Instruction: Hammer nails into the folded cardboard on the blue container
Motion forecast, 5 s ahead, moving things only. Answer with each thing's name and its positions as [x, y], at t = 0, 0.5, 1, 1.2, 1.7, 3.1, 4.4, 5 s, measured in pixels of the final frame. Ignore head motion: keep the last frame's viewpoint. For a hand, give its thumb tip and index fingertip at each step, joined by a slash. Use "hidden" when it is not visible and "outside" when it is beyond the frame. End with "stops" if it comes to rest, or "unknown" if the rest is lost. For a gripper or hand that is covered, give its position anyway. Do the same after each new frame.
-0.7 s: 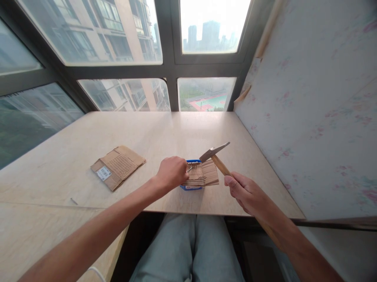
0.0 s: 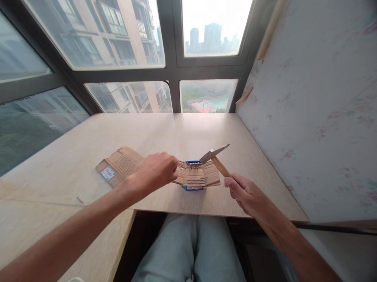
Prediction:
wooden-handled hammer: [221, 167] [220, 167] [219, 167] [219, 167] [221, 167] [220, 168] [206, 165] [203, 166]
small metal nail: hidden [172, 162] [188, 164] [188, 164] [188, 164] [188, 165] hidden hidden
left hand: [170, 171]/[170, 175] [174, 166]/[177, 169] [182, 164]/[186, 167] [181, 164]/[185, 168] [181, 165]/[183, 168] [187, 165]/[193, 158] [187, 166]/[191, 160] [186, 166]/[193, 153]
right hand: [224, 178]/[232, 191] [223, 179]/[230, 191] [222, 177]/[227, 189] [222, 176]/[228, 190] [224, 177]/[230, 190] [224, 178]/[228, 190] [208, 172]/[214, 184] [207, 172]/[211, 184]

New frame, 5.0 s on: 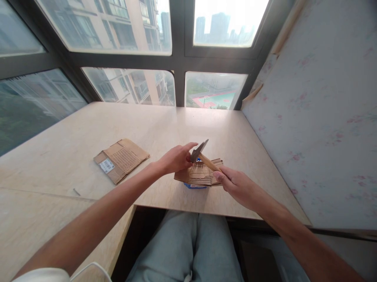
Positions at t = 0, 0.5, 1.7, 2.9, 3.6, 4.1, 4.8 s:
wooden-handled hammer: [210, 164] [211, 163] [217, 161] [216, 163] [218, 164] [218, 164] [222, 164]
left hand: [191, 164]/[198, 150] [192, 164]/[199, 151] [191, 164]/[198, 154] [185, 165]/[198, 151] [181, 160]/[190, 158] [180, 161]/[185, 166] [188, 159]/[197, 158]
right hand: [215, 172]/[219, 184] [215, 171]/[217, 182] [220, 169]/[220, 179] [219, 172]/[222, 183] [222, 172]/[225, 185] [222, 172]/[230, 187] [226, 172]/[233, 186]

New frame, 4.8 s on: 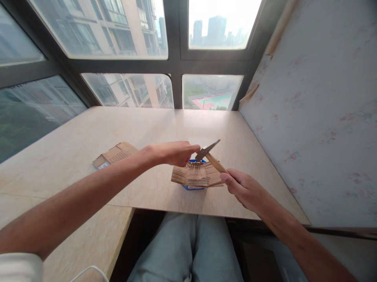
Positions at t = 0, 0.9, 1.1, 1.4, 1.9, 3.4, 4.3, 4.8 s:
wooden-handled hammer: [217, 164] [220, 166] [220, 166] [213, 165] [208, 166] stops
left hand: [184, 161]/[194, 160] [191, 163]/[202, 152] [191, 163]/[199, 152] [192, 164]/[195, 149] [190, 166]/[194, 149] [191, 168]/[193, 148] [190, 168]/[194, 165] [190, 167]/[193, 163]
right hand: [220, 173]/[228, 186] [224, 174]/[231, 188] [223, 175]/[230, 188] [217, 174]/[223, 187] [212, 174]/[218, 187] [209, 173]/[216, 186] stops

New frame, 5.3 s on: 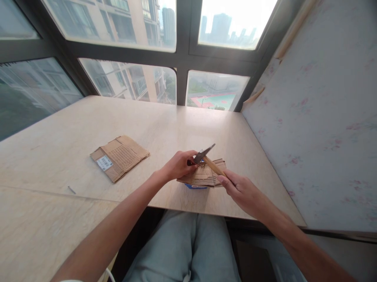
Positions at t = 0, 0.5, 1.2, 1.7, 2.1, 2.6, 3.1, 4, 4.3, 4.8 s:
wooden-handled hammer: [214, 167] [216, 166] [221, 165] [233, 168] [241, 171] [240, 170] [242, 170] [268, 201] [274, 213] [262, 202]
left hand: [197, 167]/[199, 164] [196, 167]/[201, 163] [197, 167]/[199, 164] [185, 162]/[200, 152] [188, 159]/[197, 155] [191, 159]/[201, 159] [187, 153]/[200, 152] [183, 162]/[184, 158] [177, 160]/[177, 160] [187, 156]/[189, 153]
right hand: [219, 176]/[224, 187] [220, 175]/[226, 187] [222, 174]/[228, 186] [232, 174]/[238, 186] [240, 178]/[242, 189] [238, 174]/[238, 186] [241, 174]/[240, 186] [257, 205]/[251, 217] [264, 223]/[260, 236] [253, 202]/[249, 216]

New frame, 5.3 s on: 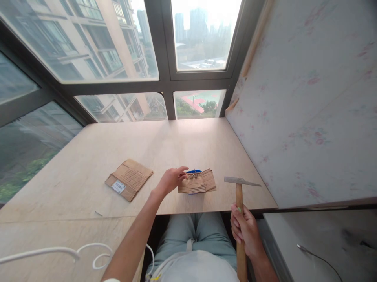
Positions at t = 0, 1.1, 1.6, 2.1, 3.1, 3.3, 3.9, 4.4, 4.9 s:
wooden-handled hammer: [240, 205] [238, 207] [237, 207] [235, 206] [202, 177] stops
left hand: [186, 176]/[190, 171] [187, 174]/[193, 168] [187, 174]/[193, 169] [187, 176]/[191, 168] [186, 178]/[185, 164] stops
right hand: [233, 205]/[235, 215] [231, 208]/[234, 217] [231, 208]/[233, 218] [228, 207]/[232, 216] [203, 184]/[202, 187] [203, 185]/[202, 188] [202, 186]/[200, 187] [202, 185]/[200, 187] [203, 185]/[203, 191]

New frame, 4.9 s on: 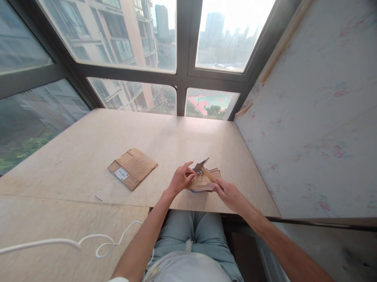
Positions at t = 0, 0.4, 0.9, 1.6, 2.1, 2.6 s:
wooden-handled hammer: [211, 177] [210, 179] [216, 180] [237, 206] [241, 208] hidden
right hand: [212, 183]/[211, 189] [211, 185]/[211, 191] [216, 185]/[216, 193] [234, 213]/[232, 222] [237, 212]/[236, 222] unknown

